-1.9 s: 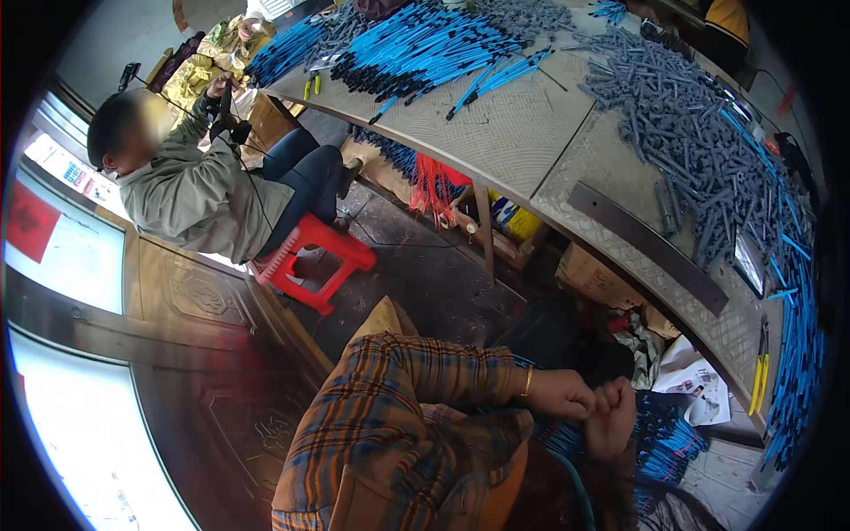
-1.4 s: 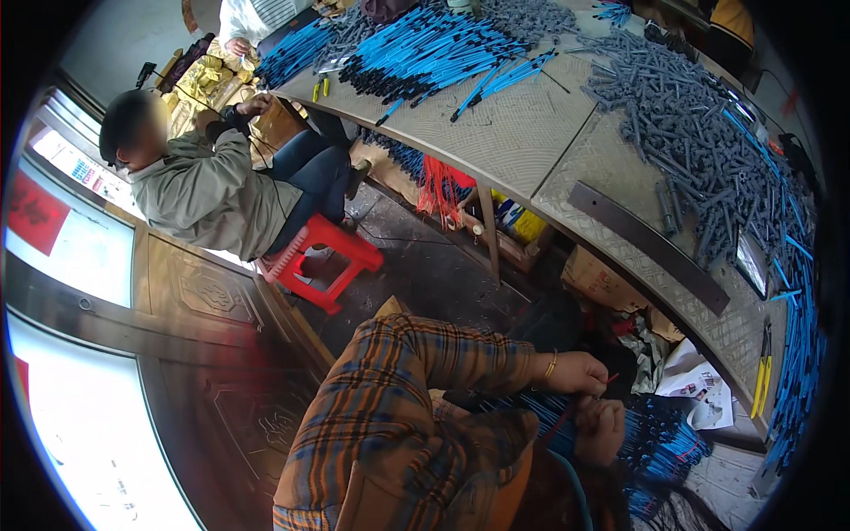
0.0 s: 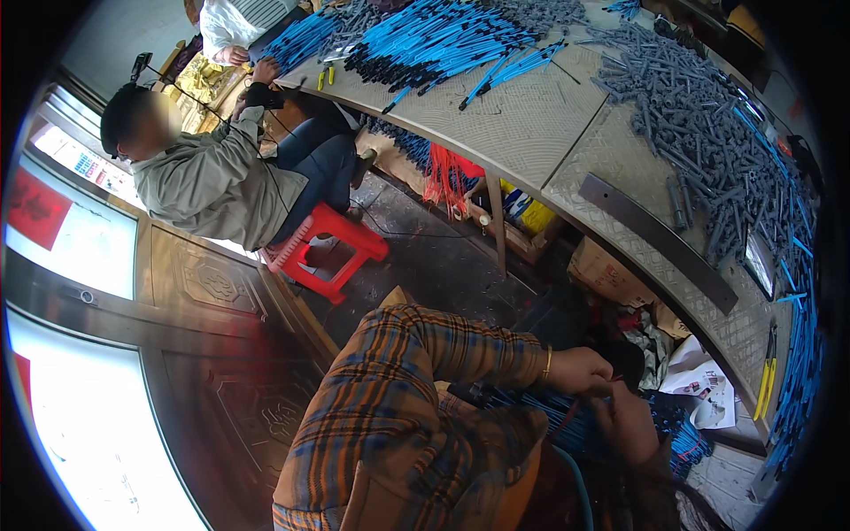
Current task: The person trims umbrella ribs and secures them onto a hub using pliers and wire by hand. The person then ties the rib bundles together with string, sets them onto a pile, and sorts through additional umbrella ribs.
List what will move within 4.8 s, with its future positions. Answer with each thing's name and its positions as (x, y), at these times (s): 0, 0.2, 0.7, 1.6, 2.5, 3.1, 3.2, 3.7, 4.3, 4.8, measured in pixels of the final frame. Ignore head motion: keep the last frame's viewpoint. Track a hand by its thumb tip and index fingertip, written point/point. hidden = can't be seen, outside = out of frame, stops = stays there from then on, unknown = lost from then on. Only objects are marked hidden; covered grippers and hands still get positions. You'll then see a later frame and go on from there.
large bundle of blue umbrella ribs: (571, 417) (571, 420) (562, 416) (565, 415) (566, 417) (572, 403) (580, 408) (586, 413) stops
left hand: (607, 387)/(599, 391) (606, 389)/(596, 394) (607, 387)/(599, 392) (608, 378)/(598, 386) (607, 381)/(598, 387) (594, 374)/(585, 383) (599, 379)/(589, 387) (595, 382)/(589, 391) (598, 382)/(589, 389) (597, 391)/(585, 396)
right hand: (601, 399)/(608, 396) (608, 408)/(614, 403) (577, 410)/(581, 412) (589, 394)/(596, 397) (588, 408)/(595, 412) (591, 408)/(595, 404) (598, 411)/(602, 410) (595, 421)/(598, 421) (570, 431)/(565, 432) (573, 428)/(572, 430)

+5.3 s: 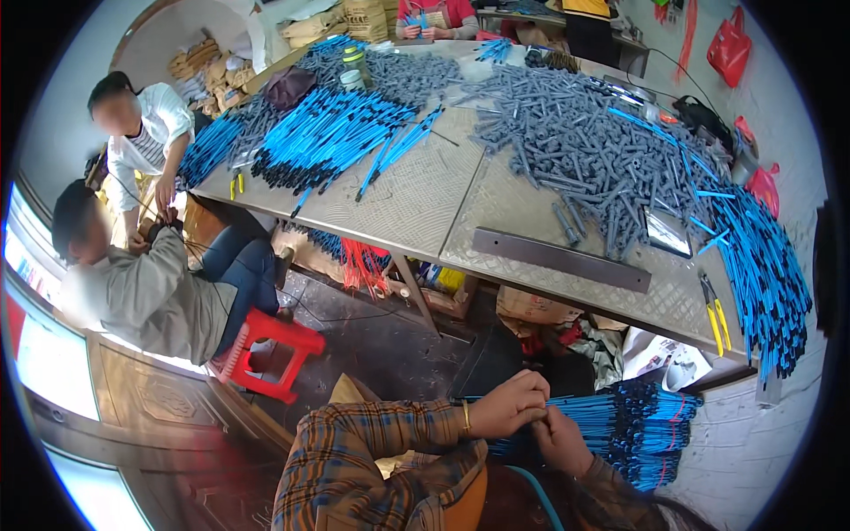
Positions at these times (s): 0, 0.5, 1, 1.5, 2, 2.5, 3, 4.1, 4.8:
left hand: (541, 415)/(537, 411) (548, 421)/(552, 402) (536, 437)/(549, 415) (538, 439)/(543, 430) (543, 439)/(546, 430) (542, 425)/(543, 418) (537, 426)/(536, 421) (545, 411)/(551, 406) (543, 415)/(545, 408)
right hand: (533, 423)/(540, 421) (544, 422)/(545, 424) (556, 413)/(554, 424) (571, 404)/(565, 417) (576, 405)/(568, 419) (564, 424)/(558, 433) (539, 438)/(538, 446) (563, 403)/(554, 391) (559, 406)/(554, 396)

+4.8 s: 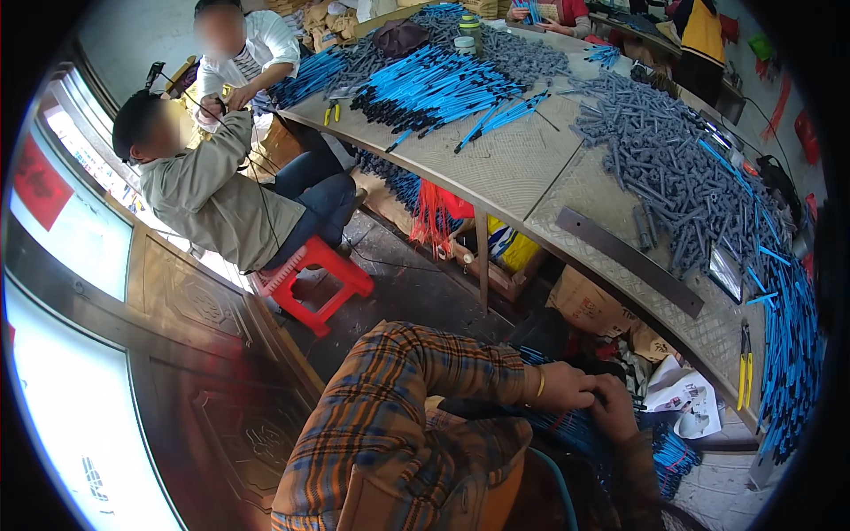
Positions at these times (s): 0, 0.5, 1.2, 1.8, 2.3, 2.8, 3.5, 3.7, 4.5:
large bundle of blue umbrella ribs: (564, 422) (591, 399) (603, 406) (647, 504) (676, 494) stops
red string: hidden (557, 392) (544, 369) (621, 486) (643, 516) stops
blue umbrella rib with black joints: hidden hidden hidden hidden hidden hidden (801, 297) (803, 234) (716, 285)
left hand: (574, 403)/(579, 395) (548, 412)/(556, 407) (575, 381)/(595, 354) (663, 395)/(693, 380) (626, 358)/(625, 353) (571, 354)/(579, 338) (537, 338)/(539, 329) (539, 334)/(542, 326) (714, 261)/(710, 263)
right hand: (590, 399)/(588, 388) (577, 399)/(583, 391) (580, 408)/(601, 395) (610, 522)/(640, 509) outside (651, 516)/(659, 518) (801, 311)/(803, 316) (799, 305)/(797, 311) (709, 395)/(711, 385)

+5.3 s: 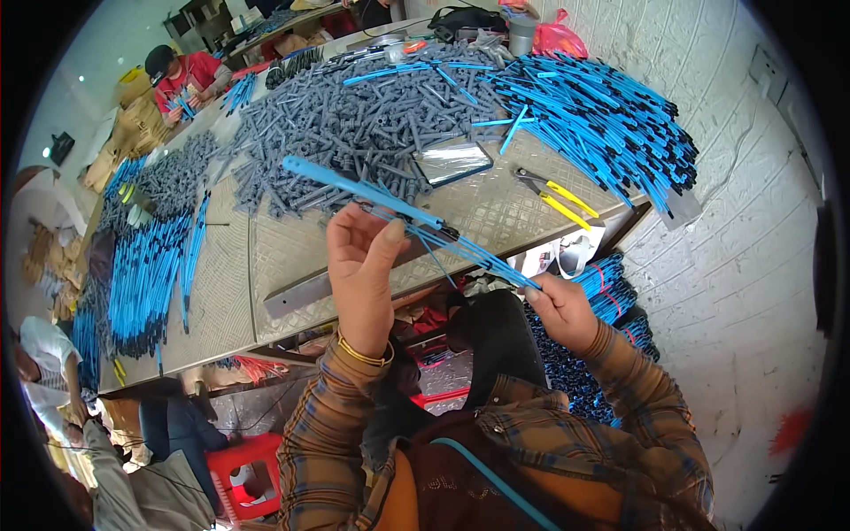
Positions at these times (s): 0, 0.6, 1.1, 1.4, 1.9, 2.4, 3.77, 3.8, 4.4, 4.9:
blue umbrella rib with black joints: (418, 219) (436, 289) (386, 299) (402, 335) (391, 287) (403, 320) (421, 309) (420, 317) (402, 310) (397, 284)
blue umbrella rib with black joints: hidden hidden hidden hidden (542, 86) (421, 304) (426, 305) (423, 313) (402, 307) hidden
blue umbrella rib with black joints: hidden hidden hidden hidden hidden hidden hidden hidden (513, 107) (464, 232)
left hand: (385, 226)/(374, 212) (410, 265)/(420, 250) (359, 306)/(392, 314) (357, 352)/(377, 352) (372, 271)/(384, 234) (381, 297)/(359, 279) (401, 320)/(412, 321) (403, 328)/(416, 330) (423, 319)/(421, 265) (394, 243)/(390, 227)
right hand: (531, 294)/(527, 295) (543, 303)/(548, 300) (572, 92)/(571, 89) (597, 85)/(596, 79) (609, 146)/(598, 161) (534, 327)/(525, 312) (594, 99)/(595, 97) (597, 95)/(599, 94) (580, 155)/(577, 139) (542, 275)/(542, 263)

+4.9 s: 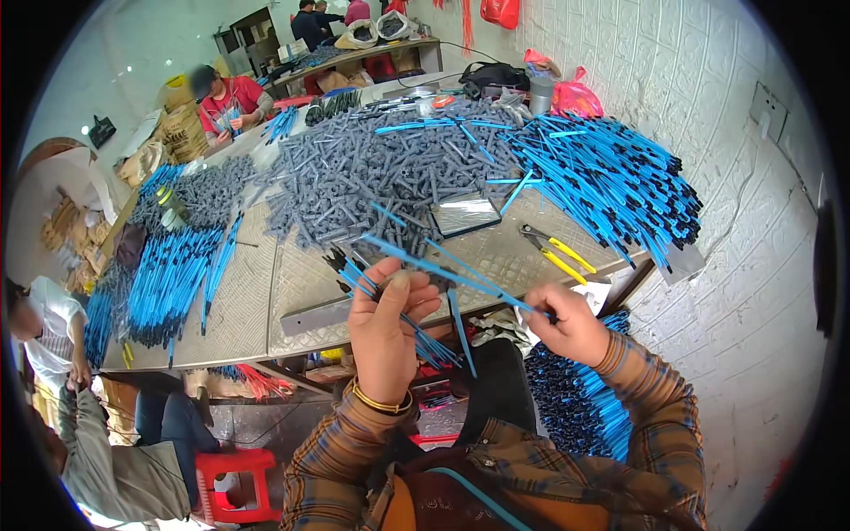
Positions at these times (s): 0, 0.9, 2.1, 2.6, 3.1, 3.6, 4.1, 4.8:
blue umbrella rib with black joints: (396, 313) (379, 316) (387, 324) (400, 305) (391, 307) (375, 316) (408, 335) (384, 325)
blue umbrella rib with black joints: (458, 276) (417, 303) hidden hidden hidden hidden hidden hidden
blue umbrella rib with black joints: hidden hidden (521, 164) (455, 285) (454, 304) (441, 313) (469, 289) (436, 325)
left hand: (396, 279)/(396, 266) (376, 288)/(368, 280) (381, 302)/(390, 278) (389, 263)/(379, 245) (399, 283)/(393, 272) (397, 286)/(380, 284) (374, 287)/(397, 266) (361, 301)/(372, 296)
right hand: (529, 321)/(529, 310) (494, 383)/(505, 370) (595, 209)/(585, 221) (541, 330)/(528, 351) (516, 352)/(500, 368) (507, 363)/(499, 358) (503, 383)/(494, 381) (514, 367)/(488, 352)

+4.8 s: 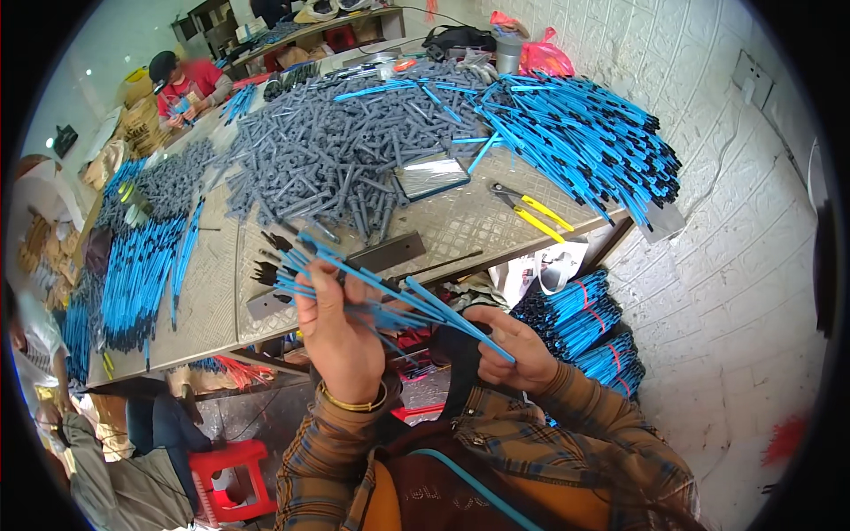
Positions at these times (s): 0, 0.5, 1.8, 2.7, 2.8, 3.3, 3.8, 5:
blue umbrella rib with black joints: (348, 300) (344, 326) (320, 273) (325, 286) (332, 290) (342, 328) (331, 285) (331, 308)
blue umbrella rib with black joints: hidden (491, 97) (378, 245) (351, 268) (370, 287) hidden hidden hidden
blue umbrella rib with black joints: hidden hidden (470, 149) (470, 149) (474, 148) (504, 138) (396, 185) (367, 289)
left hand: (320, 276)/(332, 269) (344, 351)/(367, 349) (323, 242)/(309, 233) (311, 285)/(309, 262) (334, 308)/(336, 285) (356, 339)/(371, 314) (332, 260)/(326, 236) (305, 273)/(300, 258)
right hand: (494, 335)/(465, 320) (493, 100)/(505, 99) (484, 319)/(472, 308) (474, 209)/(475, 210) (469, 160)/(481, 164) (497, 153)/(507, 154) (469, 257)/(469, 237) (434, 359)/(428, 348)

